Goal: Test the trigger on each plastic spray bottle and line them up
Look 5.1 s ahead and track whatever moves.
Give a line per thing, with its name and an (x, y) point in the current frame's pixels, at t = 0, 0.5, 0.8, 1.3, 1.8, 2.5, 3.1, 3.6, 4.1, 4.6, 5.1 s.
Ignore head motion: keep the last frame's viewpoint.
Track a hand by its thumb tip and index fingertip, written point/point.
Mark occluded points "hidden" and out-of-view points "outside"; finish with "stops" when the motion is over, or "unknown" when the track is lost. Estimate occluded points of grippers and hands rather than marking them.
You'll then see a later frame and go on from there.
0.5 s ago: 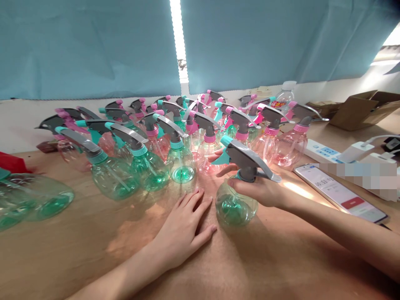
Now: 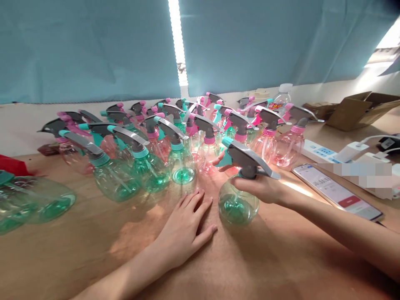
green spray bottle with grey and teal trigger: (240, 189) (240, 190) (239, 189) (223, 198) (165, 234) (64, 254) (75, 189) stops
green spray bottle with grey and teal trigger: (112, 172) (112, 172) (112, 172) (112, 172) (112, 172) (112, 172) (109, 179) (112, 177) (104, 194) (149, 232) (218, 212)
right hand: (230, 180)/(215, 168) (233, 180)/(220, 169) (231, 181)/(217, 156) (213, 187)/(197, 168) (141, 224)/(120, 193) outside/(33, 228) (74, 157)/(86, 141) (79, 157)/(96, 151) (56, 171)/(83, 164) (63, 235)/(109, 220) (215, 233)/(202, 191)

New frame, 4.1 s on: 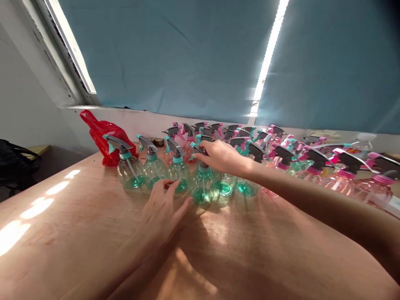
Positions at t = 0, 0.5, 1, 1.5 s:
green spray bottle with grey and teal trigger: (202, 178) (238, 215) (295, 223) (313, 219)
left hand: (188, 196)/(182, 180) (248, 244)/(232, 198) (319, 260)/(299, 208) (333, 254)/(317, 200)
right hand: (196, 155)/(202, 155) (241, 188)/(248, 191) (322, 227)/(304, 195) (324, 195)/(311, 186)

